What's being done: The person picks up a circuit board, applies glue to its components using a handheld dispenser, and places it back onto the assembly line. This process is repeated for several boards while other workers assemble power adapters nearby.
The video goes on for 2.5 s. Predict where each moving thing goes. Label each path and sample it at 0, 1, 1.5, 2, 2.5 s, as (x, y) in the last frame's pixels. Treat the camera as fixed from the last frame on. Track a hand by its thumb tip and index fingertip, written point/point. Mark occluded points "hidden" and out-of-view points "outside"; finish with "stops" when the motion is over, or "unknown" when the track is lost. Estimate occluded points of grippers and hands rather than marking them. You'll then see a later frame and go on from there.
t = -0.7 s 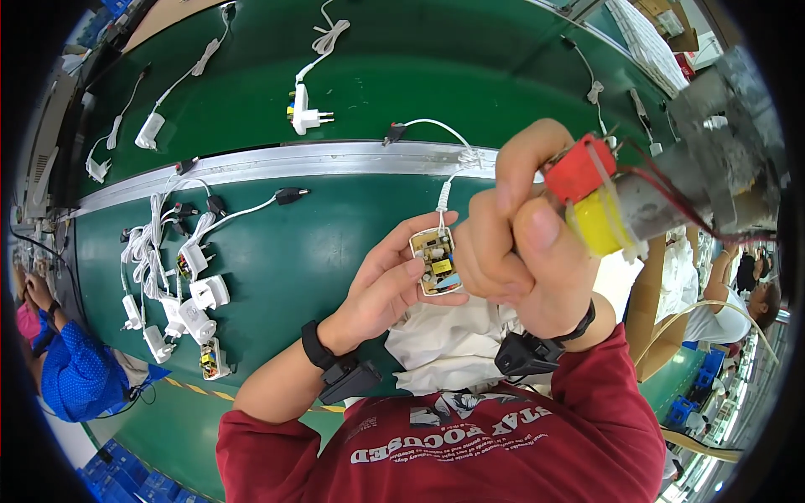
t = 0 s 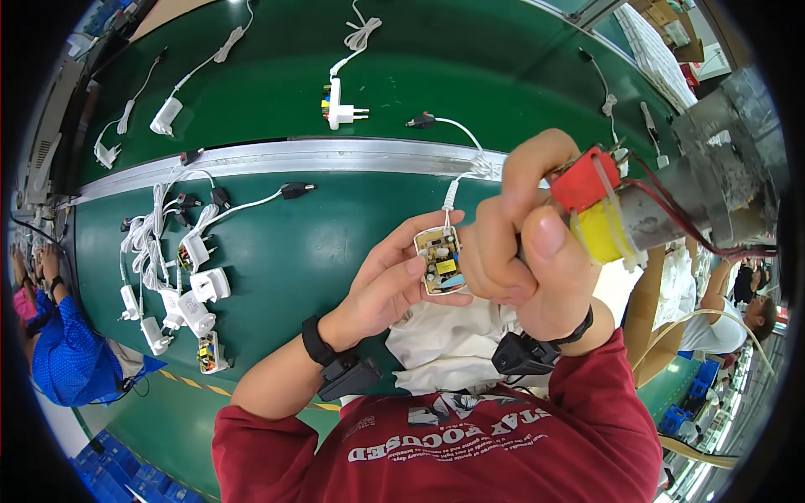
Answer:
white power adapter with exposed circuit board and cable: (440, 262) (511, 99) stops
white power adapter with exposed circuit board and cable: (337, 106) (369, 143) (378, 153) (457, 261) (450, 247)
glue dispenser with red switch and yellow tape: (644, 211) (612, 166) (632, 169) (647, 158) (624, 150)
left hand: (424, 257)/(452, 213) (415, 66)/(394, 32) (385, 119)/(376, 117) (451, 268)/(456, 237) (452, 274)/(460, 230)
right hand: (520, 216)/(490, 190) (538, 156)/(507, 139) (560, 151)/(525, 137) (558, 132)/(537, 135) (571, 123)/(527, 140)

